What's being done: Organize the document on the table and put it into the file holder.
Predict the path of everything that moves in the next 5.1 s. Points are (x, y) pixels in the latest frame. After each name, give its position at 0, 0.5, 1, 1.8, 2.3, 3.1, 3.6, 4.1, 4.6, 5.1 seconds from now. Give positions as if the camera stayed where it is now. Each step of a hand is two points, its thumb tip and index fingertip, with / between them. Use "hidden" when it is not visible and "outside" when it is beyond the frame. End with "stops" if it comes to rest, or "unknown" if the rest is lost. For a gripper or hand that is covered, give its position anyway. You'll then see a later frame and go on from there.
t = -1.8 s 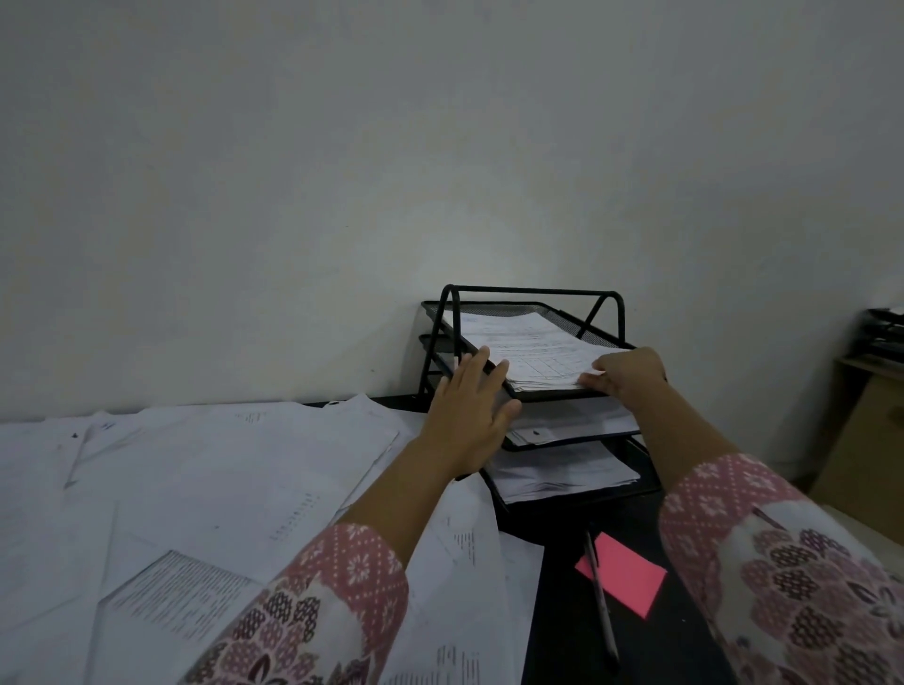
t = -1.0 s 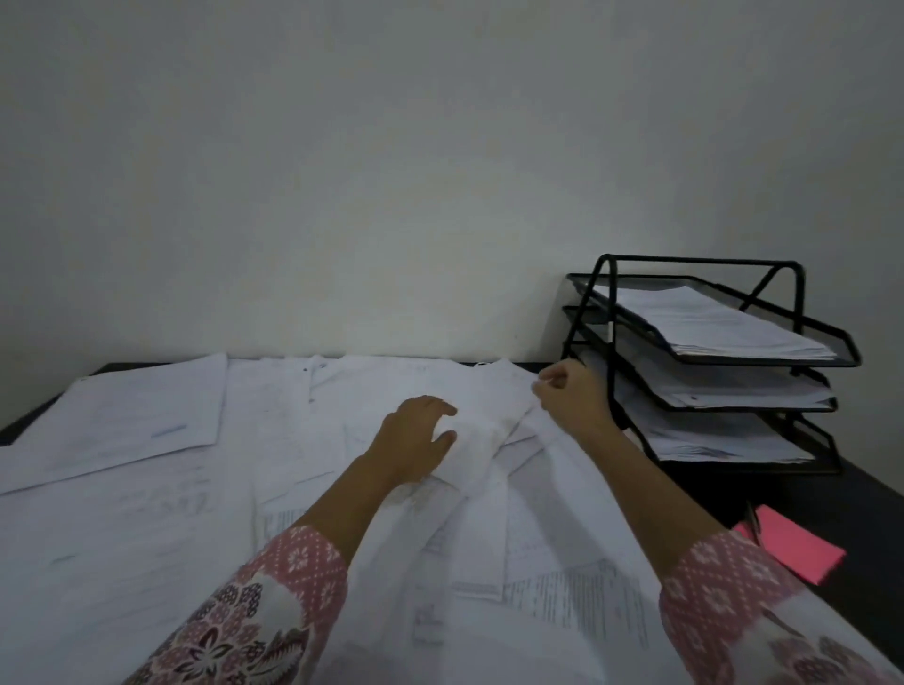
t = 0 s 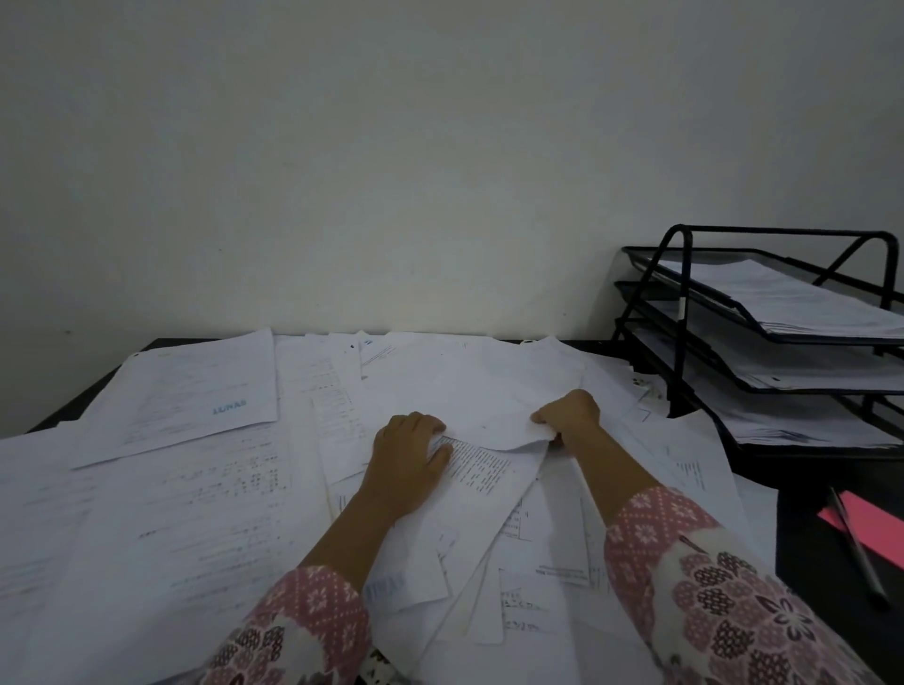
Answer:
mostly blank paper stack: (459, 388) (521, 401) (505, 457) (455, 449) (428, 477) (338, 519) (421, 478) (463, 426) (381, 429) (235, 381)
small stamped sheet: (186, 395) (186, 395) (186, 395) (186, 395) (186, 395) (186, 395) (186, 395) (186, 395) (186, 395) (203, 414)
left hand: (451, 440)/(442, 433) (444, 405)/(431, 398) (447, 465)/(424, 441) (306, 447)/(304, 431) (303, 425)/(313, 428) (241, 438)/(242, 439) (259, 436)/(252, 431) (363, 397)/(351, 395) (312, 406)/(288, 387) (154, 433)/(136, 405)
right hand: (530, 417)/(561, 414) (582, 423)/(577, 416) (547, 433)/(563, 437) (499, 413)/(508, 411) (466, 428)/(477, 421) (359, 474)/(404, 440) (451, 428)/(467, 415) (502, 386)/(513, 386) (425, 383)/(430, 378) (346, 358)/(337, 368)

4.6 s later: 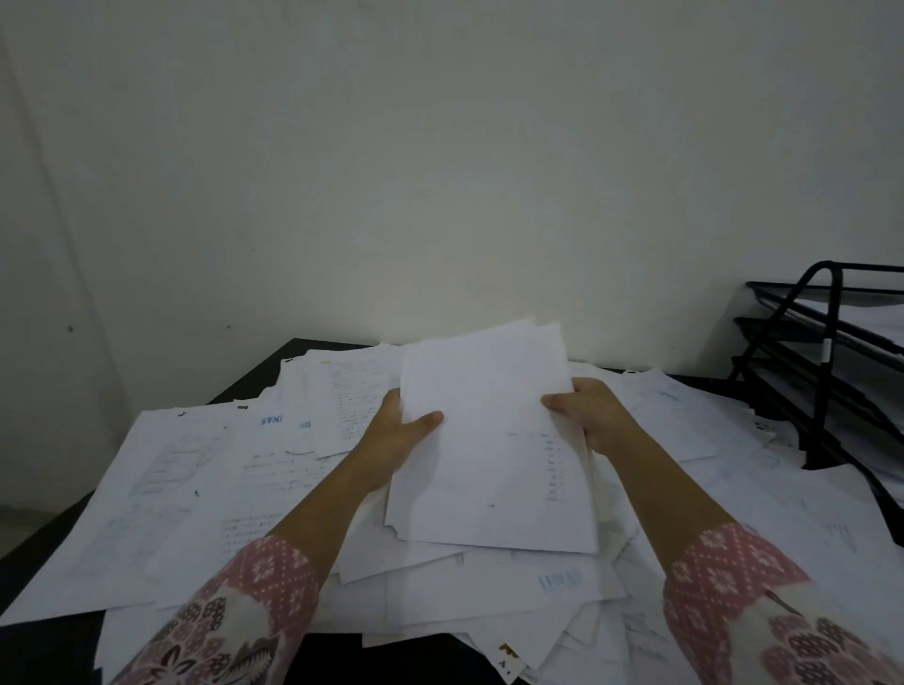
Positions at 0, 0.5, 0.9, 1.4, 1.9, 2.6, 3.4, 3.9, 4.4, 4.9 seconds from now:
mostly blank paper stack: (490, 438) (362, 378) (308, 360) (299, 362) (305, 365) (362, 382) (485, 383) (528, 314) (555, 358) (573, 353)
small stamped sheet: (353, 398) (352, 401) (351, 403) (359, 382) (357, 383) (450, 414) hidden hidden hidden hidden
left hand: (440, 406)/(416, 388) (307, 414)/(292, 390) (265, 408)/(248, 389) (260, 412)/(244, 394) (257, 411)/(240, 392) (306, 415)/(288, 395) (438, 394)/(417, 392) (476, 357)/(434, 324) (490, 320)/(462, 305) (494, 307)/(479, 296)
right hand: (540, 398)/(543, 395) (464, 368)/(457, 376) (403, 412)/(444, 403) (419, 394)/(442, 393) (420, 407)/(433, 398) (510, 427)/(547, 407) (562, 406)/(552, 406) (602, 356)/(609, 339) (637, 329)/(660, 313) (672, 328)/(678, 321)

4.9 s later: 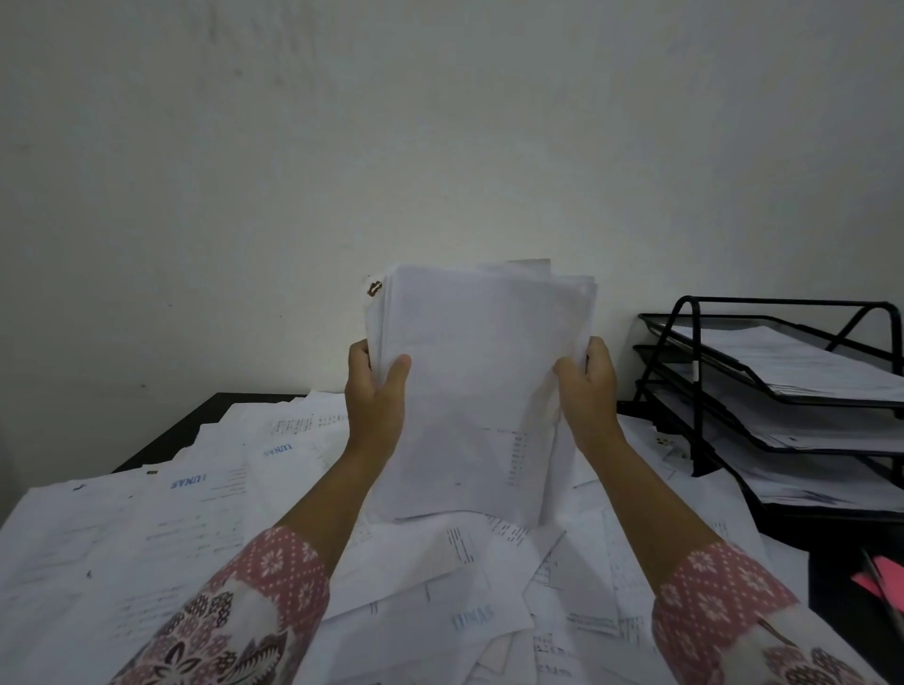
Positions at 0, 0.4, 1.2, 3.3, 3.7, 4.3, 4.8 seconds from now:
mostly blank paper stack: (477, 391) (480, 391) (475, 393) (699, 513) (786, 509) (806, 450) (829, 439)
left hand: (402, 354)/(389, 344) (402, 345)/(390, 335) (414, 325)/(400, 319) (656, 484)/(635, 458) (709, 508)/(708, 484) (759, 466)/(748, 442) (791, 447)/(788, 429)
right hand: (562, 362)/(564, 356) (569, 353)/(573, 338) (564, 314)/(550, 270) (815, 484)/(809, 479) unknown

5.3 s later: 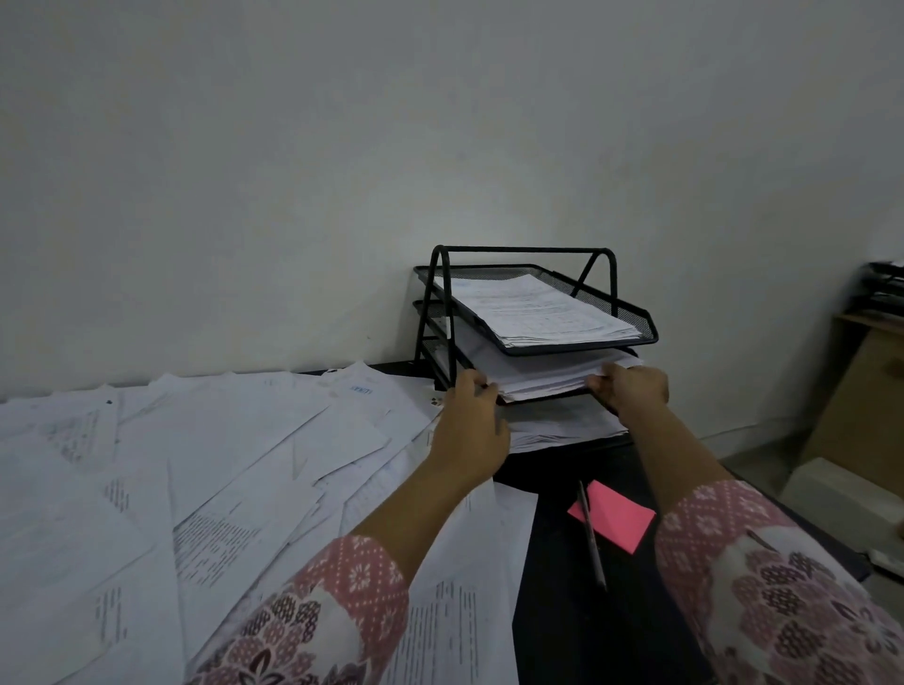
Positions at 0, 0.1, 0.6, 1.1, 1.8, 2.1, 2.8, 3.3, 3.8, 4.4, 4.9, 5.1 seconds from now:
mostly blank paper stack: (544, 371) (541, 371) (524, 377) (263, 423) stops
paper stack with blue stamp: (49, 523) (49, 523) (49, 523) (49, 523) (49, 523) outside (0, 602) (111, 586) (97, 590) (190, 499) (147, 524) (100, 539)
left hand: (498, 417)/(499, 393) (494, 419)/(497, 390) (482, 431)/(491, 389) (257, 490)/(265, 462) outside outside outside outside outside (0, 520)/outside outside outside
right hand: (605, 367)/(614, 370) (600, 368)/(612, 368) (588, 371)/(604, 361) (380, 420)/(388, 410) (16, 564)/(95, 525) (47, 552)/(85, 512) (61, 557)/(80, 548) (155, 531)/(181, 510) (130, 545)/(179, 504) (229, 484)/(246, 468) (171, 519)/(203, 514) (153, 523)/(181, 497)

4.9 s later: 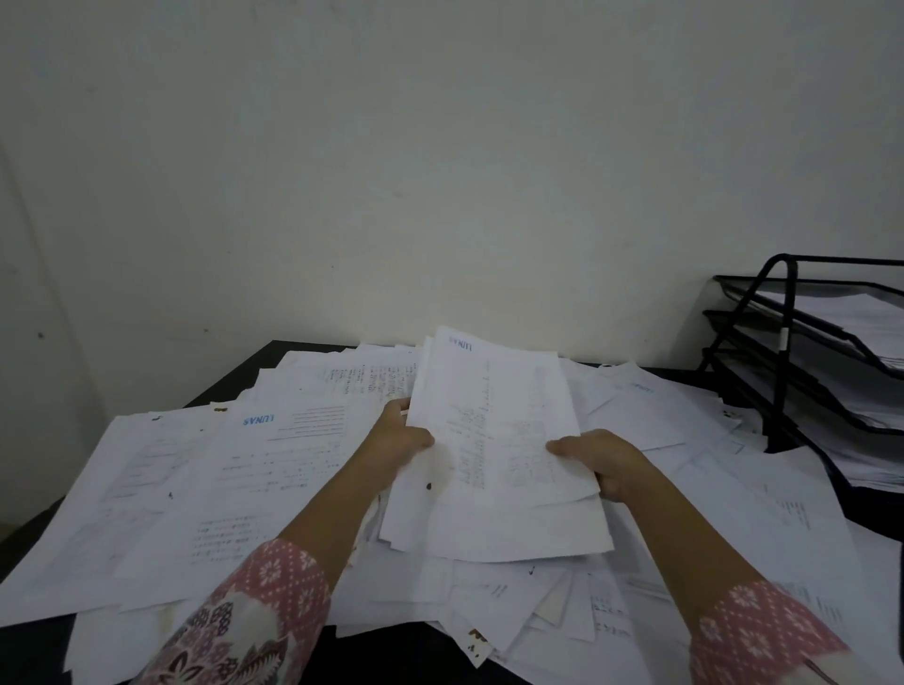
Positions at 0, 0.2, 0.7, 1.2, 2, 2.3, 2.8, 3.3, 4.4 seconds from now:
paper stack with blue stamp: (497, 449) (467, 451) (433, 432) (424, 439) (391, 464) (382, 451) (399, 449) (501, 458) (539, 475)
large stamped handwritten sheet: (247, 487) (247, 487) (266, 489) (271, 472) hidden hidden hidden hidden hidden
left hand: (432, 438)/(416, 405) (405, 426)/(396, 409) (281, 452)/(219, 447) (273, 446)/(222, 424) (355, 433)/(334, 420) (331, 429)/(310, 399) (347, 430)/(327, 403) (449, 428)/(431, 399) (451, 428)/(439, 426)
right hand: (544, 447)/(552, 453) (528, 447)/(535, 435) (495, 439)/(497, 426) (487, 440)/(490, 425) (457, 445)/(461, 432) (490, 429)/(519, 447) (508, 442)/(523, 438) (537, 446)/(548, 438) (564, 460)/(580, 429)

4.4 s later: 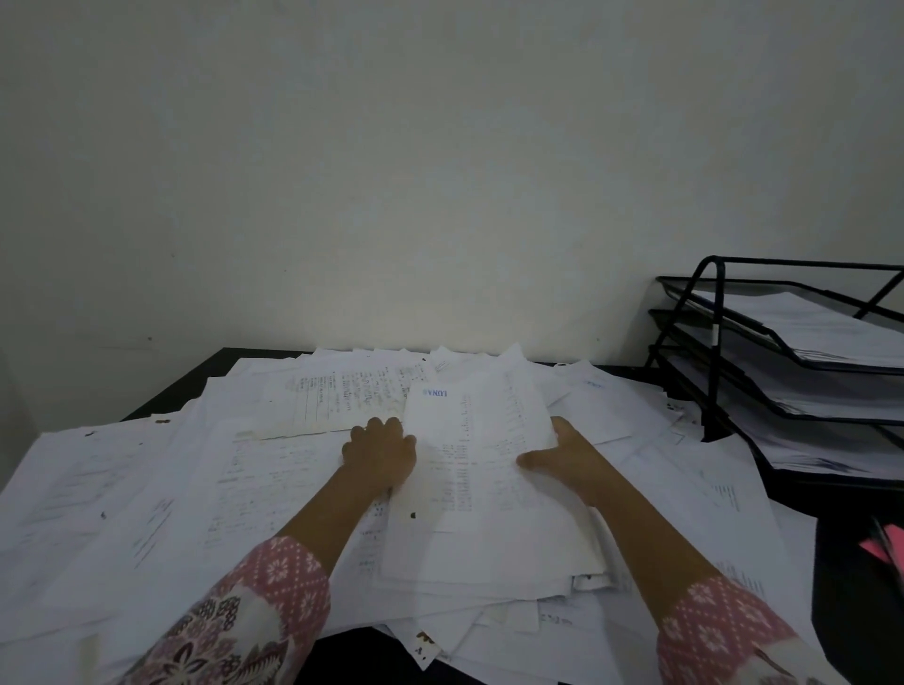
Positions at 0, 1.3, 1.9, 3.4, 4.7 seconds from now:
paper stack with blue stamp: (487, 473) (592, 351) (569, 354) (557, 360) (868, 388)
left hand: (407, 431)/(395, 429) (486, 330)/(474, 319) (474, 328)/(468, 329) (492, 328)/(484, 317) (793, 403)/(783, 366)
right hand: (516, 457)/(532, 426) (629, 378)/(666, 345) (633, 349)/(646, 321) (642, 324)/(640, 317) outside

